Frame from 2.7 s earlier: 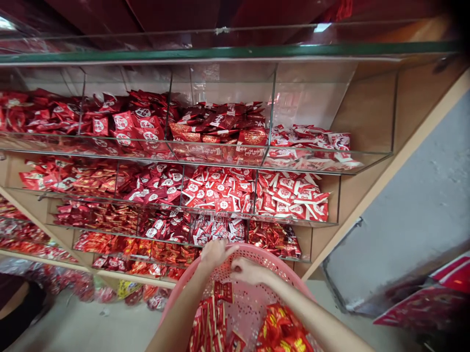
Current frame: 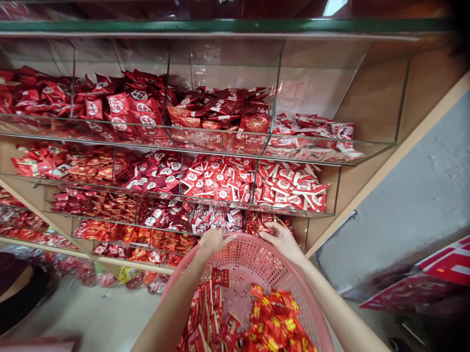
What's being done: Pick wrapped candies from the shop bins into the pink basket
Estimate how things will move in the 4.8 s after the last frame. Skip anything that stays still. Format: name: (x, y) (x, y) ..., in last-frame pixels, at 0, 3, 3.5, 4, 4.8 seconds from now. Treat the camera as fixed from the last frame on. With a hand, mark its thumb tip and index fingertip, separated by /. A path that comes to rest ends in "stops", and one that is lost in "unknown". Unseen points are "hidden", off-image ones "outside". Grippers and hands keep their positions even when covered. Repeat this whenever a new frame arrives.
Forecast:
right hand: (262, 232)/(262, 227) (242, 309)/(233, 295) unknown

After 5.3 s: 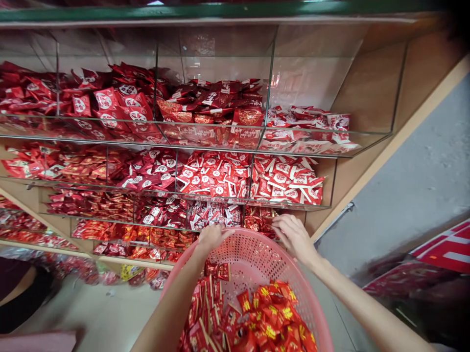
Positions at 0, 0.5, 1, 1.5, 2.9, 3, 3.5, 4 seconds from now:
handful of red and gold candies: hidden hidden hidden (267, 225) (247, 239) (243, 245) (229, 262) hidden
right hand: (279, 228)/(274, 227) (236, 256)/(239, 257) (234, 262)/(231, 261) (266, 223)/(269, 221) (251, 240)/(251, 239) (245, 246)/(247, 246) (228, 255)/(234, 253) unknown

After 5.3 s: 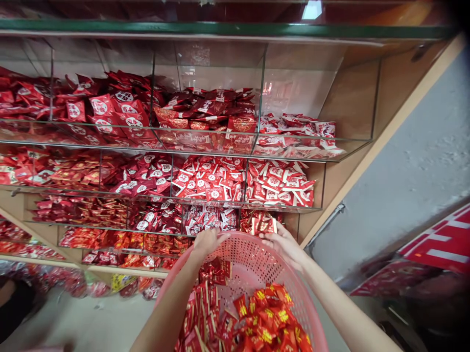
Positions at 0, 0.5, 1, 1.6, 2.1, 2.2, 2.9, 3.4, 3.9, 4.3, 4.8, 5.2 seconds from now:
handful of red and gold candies: (264, 226) (237, 265) (234, 263) (216, 268) hidden hidden hidden hidden hidden hidden hidden hidden
handful of red and gold candies: hidden hidden hidden hidden hidden hidden hidden (259, 224) (229, 262) (223, 265) (213, 266) hidden
right hand: (267, 233)/(268, 220) (236, 260)/(239, 252) (240, 265)/(243, 264) (221, 270)/(218, 262) (239, 259)/(234, 263) (241, 261)/(235, 265) (256, 225)/(257, 220) (260, 228)/(261, 220) (237, 267)/(232, 256) (231, 270)/(227, 258) (221, 268)/(216, 259) (246, 237)/(247, 240)

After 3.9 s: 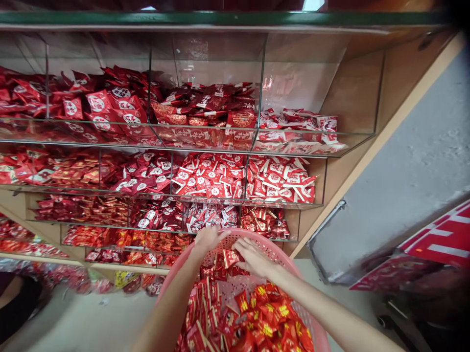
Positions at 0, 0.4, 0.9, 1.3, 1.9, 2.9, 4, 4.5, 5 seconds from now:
pink plastic basket: (241, 305) (241, 304) (240, 303) (241, 303) (242, 305) (240, 306) (236, 304) (234, 297) (235, 297)
handful of red and gold candies: (231, 258) (224, 261) (215, 262) hidden hidden hidden hidden hidden hidden
handful of red and gold candies: hidden hidden hidden hidden (273, 226) (249, 249) (239, 262) hidden hidden
right hand: (238, 262)/(233, 252) (233, 266)/(228, 254) (223, 264)/(218, 256) (247, 233)/(248, 236) (272, 230)/(277, 223) (249, 240)/(242, 242) (238, 263)/(243, 253) (242, 251)/(242, 248) (272, 233)/(264, 229)

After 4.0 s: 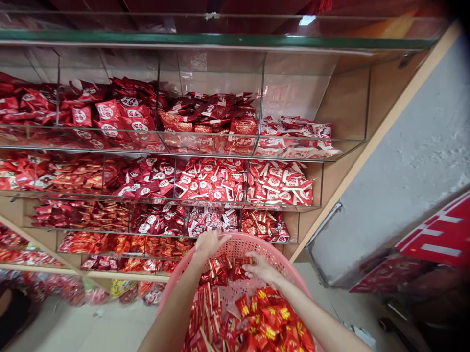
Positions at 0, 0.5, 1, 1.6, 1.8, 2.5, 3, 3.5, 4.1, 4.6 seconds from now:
handful of red and gold candies: hidden hidden (266, 231) (270, 229) (269, 228) (254, 251) (252, 268) hidden hidden hidden
right hand: (240, 266)/(244, 256) (244, 255)/(244, 251) (272, 236)/(265, 232) (271, 226)/(272, 231) (270, 225)/(272, 230) (249, 244)/(250, 247) (257, 270)/(254, 273) (255, 253)/(252, 255) (256, 226)/(258, 224) (258, 222)/(259, 226)

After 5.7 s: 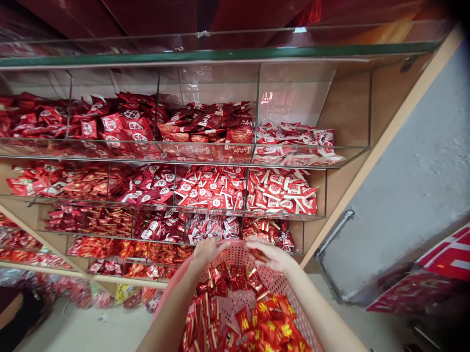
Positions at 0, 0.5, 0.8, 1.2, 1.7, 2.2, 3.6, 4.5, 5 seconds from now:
pink plastic basket: (235, 313) (235, 315) (236, 316) (237, 316) (238, 316) (240, 317) (240, 324) stops
handful of red and gold candies: (256, 252) (228, 269) hidden hidden hidden hidden hidden hidden hidden
handful of red and gold candies: hidden hidden hidden hidden hidden (275, 236) (243, 276) hidden hidden
right hand: (246, 245)/(246, 243) (237, 279)/(222, 262) (238, 276)/(221, 258) (250, 237)/(249, 243) (267, 246)/(258, 233) (274, 238)/(274, 220) (246, 261)/(245, 260) (250, 256)/(249, 250) (261, 275)/(255, 271)

